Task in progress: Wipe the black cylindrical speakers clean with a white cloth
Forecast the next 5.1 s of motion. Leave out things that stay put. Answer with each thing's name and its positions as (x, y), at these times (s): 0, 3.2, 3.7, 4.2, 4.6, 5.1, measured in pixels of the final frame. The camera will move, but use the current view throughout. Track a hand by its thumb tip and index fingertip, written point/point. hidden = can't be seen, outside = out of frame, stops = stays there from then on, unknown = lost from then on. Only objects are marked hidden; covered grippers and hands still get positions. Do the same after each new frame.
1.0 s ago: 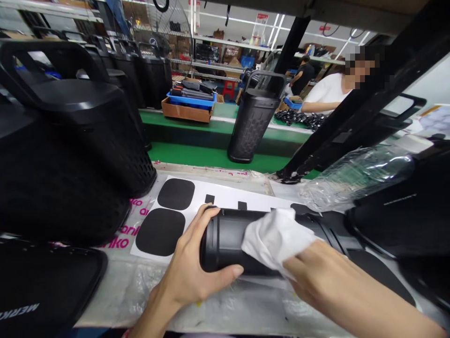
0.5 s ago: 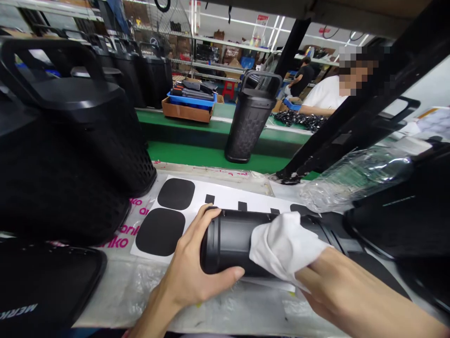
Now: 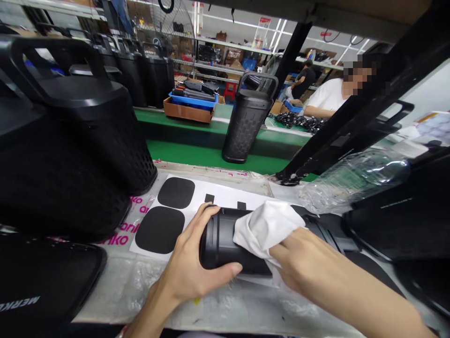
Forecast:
white cloth: (267, 228) hidden hidden (380, 305) (292, 239) (283, 238)

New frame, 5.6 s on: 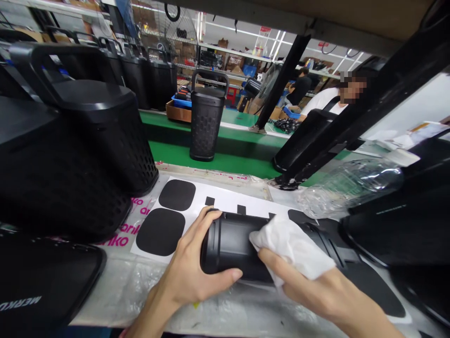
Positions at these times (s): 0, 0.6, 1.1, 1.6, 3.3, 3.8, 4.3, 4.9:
black cylindrical speaker: (271, 249) (270, 248) (270, 249) (272, 254) (247, 242) (245, 242) (244, 247) (238, 243)
white cloth: (290, 247) (283, 242) (296, 251) (398, 291) (346, 271) (232, 245) outside (301, 239)
left hand: (232, 269)/(218, 214) (232, 268)/(219, 214) (231, 267)/(218, 213) (229, 267)/(217, 214) (200, 269)/(183, 207) (198, 256)/(182, 210) (201, 266)/(181, 210) (201, 263)/(181, 210)
right hand: (285, 264)/(259, 256) (286, 262)/(260, 256) (285, 262)/(258, 254) (335, 289)/(319, 250) (319, 265)/(327, 235) (195, 279)/(193, 231) (416, 318)/(435, 278) (305, 259)/(296, 238)

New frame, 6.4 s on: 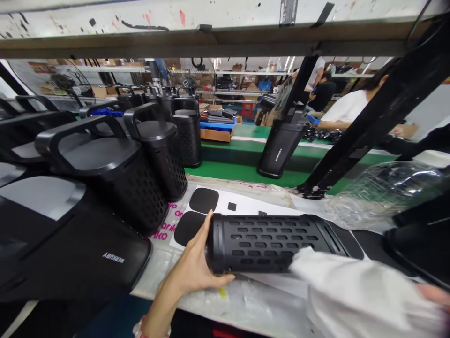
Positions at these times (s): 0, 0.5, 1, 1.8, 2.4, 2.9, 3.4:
black cylindrical speaker: (273, 244) (286, 264) (280, 265) (266, 251) (262, 252) (270, 274) (273, 265)
white cloth: hidden hidden (401, 289) (382, 258) (280, 262) (381, 333) hidden
left hand: (226, 275)/(207, 210) (216, 254)/(211, 219) (214, 252)/(204, 226) (228, 253)/(204, 213) (205, 237)/(202, 216) (228, 289)/(199, 224) (229, 295)/(204, 224)

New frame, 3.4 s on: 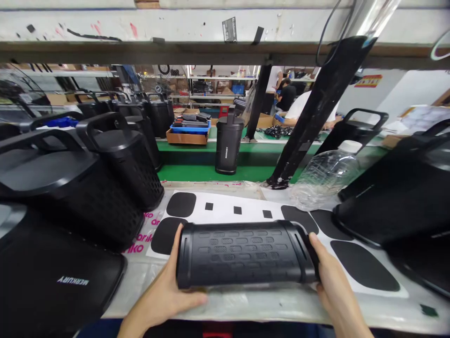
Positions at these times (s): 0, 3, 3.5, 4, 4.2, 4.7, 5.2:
black cylindrical speaker: (245, 253) (257, 243) (289, 237) (236, 215) (229, 220) (327, 255) (323, 253)
white cloth: hidden (430, 223) (371, 179) (294, 246) (317, 257) (386, 216) (431, 220)
right hand: (305, 231)/(297, 242) (438, 216)/(391, 218) (423, 155)/(356, 193) (276, 278)/(257, 245) (324, 242)/(298, 223) outside/(375, 190) (442, 179)/(374, 201)

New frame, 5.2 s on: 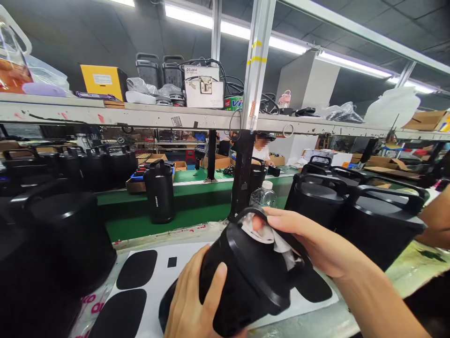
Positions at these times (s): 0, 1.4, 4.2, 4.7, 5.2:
black cylindrical speaker: (243, 277) (189, 189) (177, 189) stops
white cloth: (271, 237) (205, 193) hidden hidden (223, 257)
black cylindrical speaker: (256, 178) hidden (217, 184) (202, 227) (132, 212)
left hand: (228, 296)/(221, 262) (186, 270)/(189, 252) unknown
right hand: (265, 215)/(256, 230) (188, 199)/(189, 199) (206, 165)/(212, 160) (266, 166)/(260, 178) (226, 229)/(230, 227)

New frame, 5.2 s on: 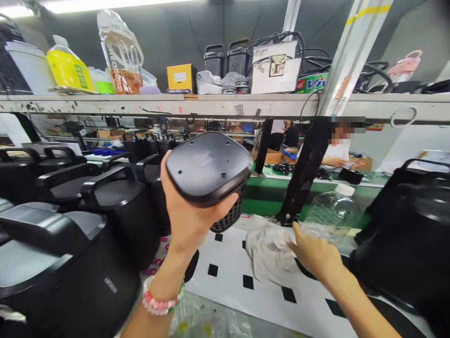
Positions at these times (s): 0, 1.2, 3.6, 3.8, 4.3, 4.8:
black cylindrical speaker: (214, 183) (208, 186) (241, 226) (252, 247) (252, 245) (250, 244)
black oval adhesive pad: (191, 266) (188, 265) hidden (306, 252) (275, 247) (272, 245)
left hand: (234, 191)/(175, 152) (227, 186)/(205, 157) (253, 263)/(229, 192) (268, 288)/(255, 212) (256, 285)/(243, 208) (257, 286)/(243, 206)
right hand: (279, 225)/(282, 224) (201, 258)/(197, 257) unknown

